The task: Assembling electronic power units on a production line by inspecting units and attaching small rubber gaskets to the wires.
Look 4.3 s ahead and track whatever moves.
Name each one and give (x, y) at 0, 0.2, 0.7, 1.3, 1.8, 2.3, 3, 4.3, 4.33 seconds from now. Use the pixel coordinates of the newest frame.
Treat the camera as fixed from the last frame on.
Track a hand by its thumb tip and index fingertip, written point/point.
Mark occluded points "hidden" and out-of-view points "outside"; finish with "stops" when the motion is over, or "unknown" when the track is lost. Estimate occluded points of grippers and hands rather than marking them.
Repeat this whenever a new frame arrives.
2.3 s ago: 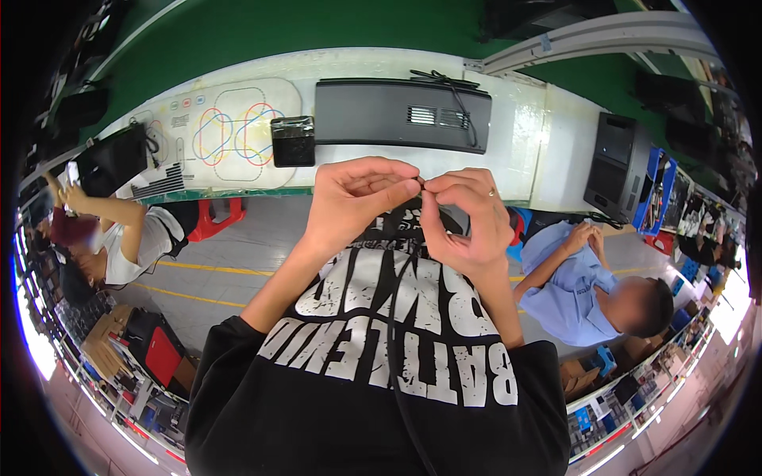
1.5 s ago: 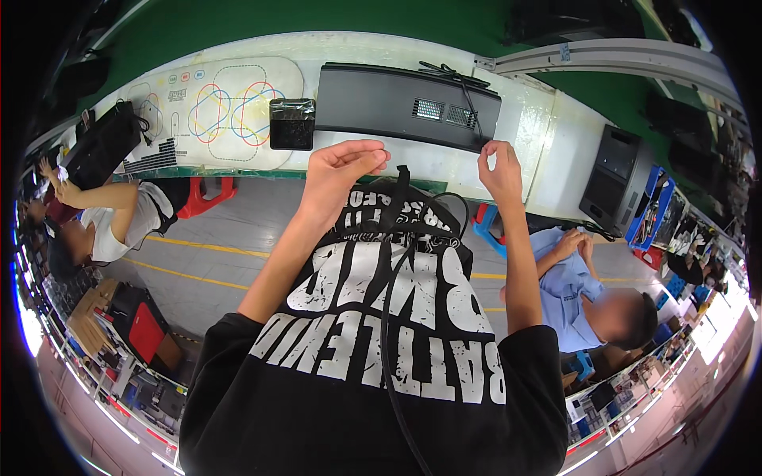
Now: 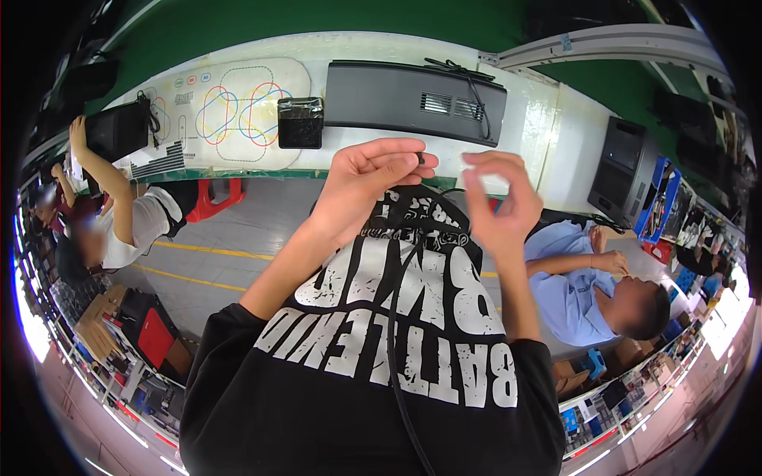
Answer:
small black rubber gasket: (420, 158) (431, 165) (482, 145) (480, 139) hidden hidden hidden hidden hidden
small black rubber gasket: hidden hidden hidden hidden (399, 166) (404, 163) (399, 158) (473, 146) (468, 153)
left hand: (410, 160)/(424, 148) (419, 167)/(431, 156) (408, 161)/(416, 155) (394, 157)/(403, 150) (387, 169)/(401, 160) (383, 164)/(395, 154) (384, 160)/(400, 149) (418, 157)/(429, 152) (422, 158)/(434, 153)
right hand: (469, 168)/(480, 164) (447, 178)/(449, 176) (487, 152)/(489, 152) (487, 149)/(486, 148) (485, 152)/(483, 147) (488, 144)/(488, 141) (482, 158)/(480, 146) (478, 154)/(490, 148) (474, 160)/(489, 153)

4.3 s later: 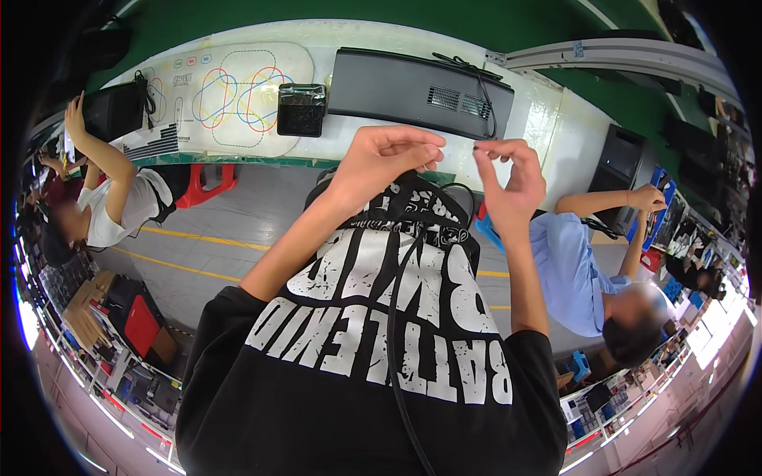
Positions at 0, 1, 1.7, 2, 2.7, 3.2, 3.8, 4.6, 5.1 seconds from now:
small black rubber gasket: (475, 146) (464, 171) (485, 136) hidden hidden hidden hidden hidden hidden
small black rubber gasket: hidden hidden hidden (391, 147) (393, 152) (407, 152) hidden hidden hidden
left hand: (429, 149)/(440, 144) (452, 171)/(461, 173) (394, 145)/(402, 138) (386, 151)/(396, 143) (383, 157)/(394, 150) (397, 155)/(410, 148) (397, 151)/(406, 144) (340, 131)/(352, 131) (337, 87)/(345, 83)
right hand: (480, 154)/(496, 148) (476, 177)/(486, 179) (492, 140)/(493, 141) (484, 145)/(485, 148) (486, 146)/(484, 144) (456, 157)/(468, 147) (432, 145)/(445, 142) (447, 128)/(455, 118) (443, 119)/(451, 106)

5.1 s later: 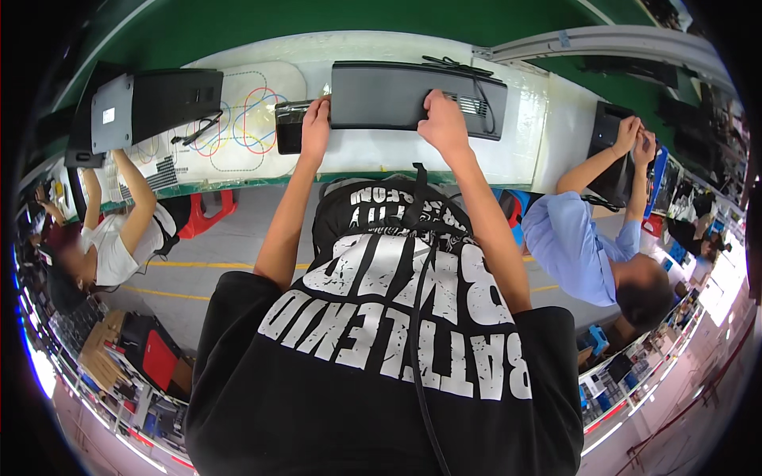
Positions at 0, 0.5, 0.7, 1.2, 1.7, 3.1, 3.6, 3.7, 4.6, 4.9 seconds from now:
small black rubber gasket: hidden hidden hidden hidden hidden (423, 160) (451, 149) (455, 147) (493, 97) hidden
left hand: (326, 102)/(332, 97) (323, 111)/(323, 100) (303, 90)/(313, 107) (314, 100)/(316, 95) (306, 134)/(301, 131) (414, 160)/(399, 139) (440, 144)/(434, 123) (444, 142)/(439, 123) (392, 126)/(388, 123) (387, 125)/(388, 122)
right hand: (433, 119)/(439, 106) (473, 118)/(467, 109) (502, 119)/(482, 117) (502, 107)/(497, 99) (509, 155)/(509, 148) (435, 172)/(449, 151) (458, 159)/(492, 149) (462, 154)/(491, 151) (494, 98)/(501, 95) (496, 95)/(501, 90)

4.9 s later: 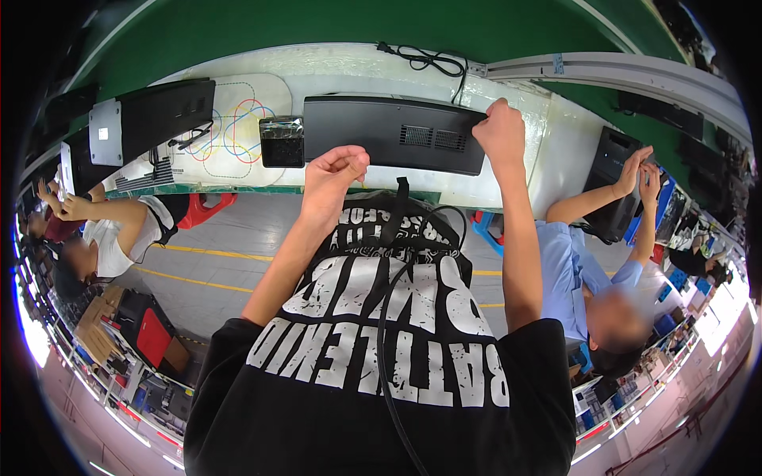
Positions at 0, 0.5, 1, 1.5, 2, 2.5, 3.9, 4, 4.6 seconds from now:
small black rubber gasket: hidden hidden (337, 197) (345, 210) (350, 194) hidden hidden hidden hidden
left hand: (362, 158)/(365, 152) (346, 156)/(351, 148) (309, 197)/(344, 164) (314, 208)/(345, 174) (337, 186)/(354, 170) (349, 137)/(349, 137) (356, 144)/(352, 139) (355, 144)/(351, 138) (344, 162)/(322, 129)
right hand: (489, 121)/(495, 116) (498, 121)/(500, 110) (490, 119)/(491, 108) (492, 119)/(499, 108) (365, 202)/(357, 196) (424, 116)/(427, 113) (418, 120)/(414, 108) (414, 119)/(412, 107) (485, 135)/(475, 104)

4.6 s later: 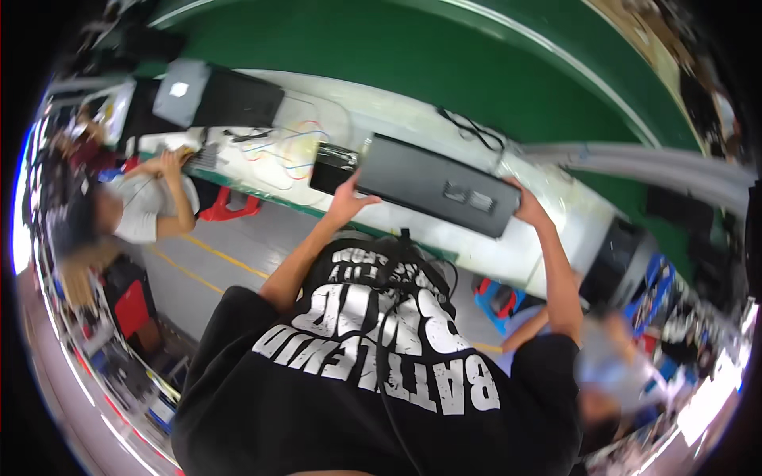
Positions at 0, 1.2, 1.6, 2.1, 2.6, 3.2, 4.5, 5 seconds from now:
black power unit with vent and cord: (438, 184) outside (520, 23) (534, 66) stops
black power unit with vent and cord: (217, 96) (217, 96) (220, 88) (158, 80) (231, 62) (460, 181) (434, 188) (422, 170)
left hand: (380, 203)/(368, 169) (169, 132)/(181, 125) (175, 104)/(184, 95) (104, 95)/(109, 83) unknown
right hand: (507, 208)/(504, 179) outside (571, 30)/(567, 26) (410, 116)/(387, 124) (342, 123)/(308, 125) (527, 232)/(517, 227) (514, 209)/(506, 205) (506, 201)/(501, 195)

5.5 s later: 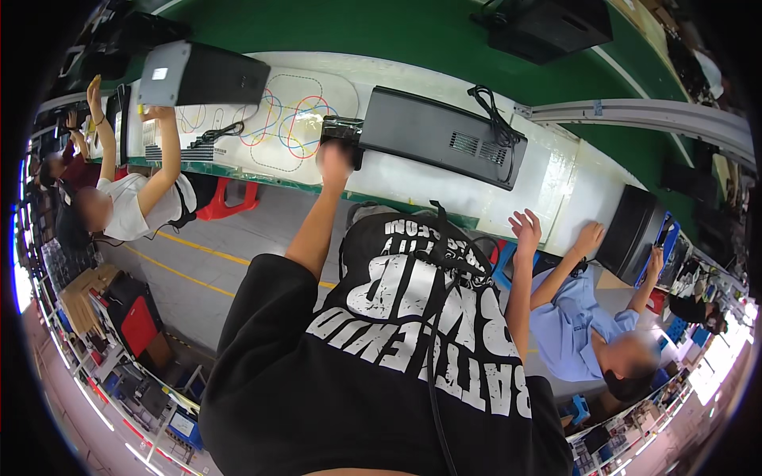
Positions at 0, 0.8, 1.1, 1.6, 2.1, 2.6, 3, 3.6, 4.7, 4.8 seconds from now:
small black rubber gasket: hidden hidden (404, 174) (477, 203) (501, 204) (513, 192) (507, 185) hidden hidden hidden
left hand: (347, 150)/(339, 143) (341, 141)/(345, 140) (397, 163)/(415, 178) (471, 204)/(480, 207) (490, 203)/(497, 203) (452, 191)/(453, 193) (446, 190)/(449, 192) (456, 171)/(469, 185) (482, 209)/(487, 215) (482, 211)/(486, 218)
right hand: (524, 216)/(524, 209) (524, 224)/(526, 217) (467, 207)/(478, 185) (481, 214)/(501, 200) (506, 213)/(535, 205) (514, 196)/(521, 198) (510, 187)/(513, 188) (508, 193)/(509, 194) (490, 231)/(508, 236) (493, 226)/(508, 232)

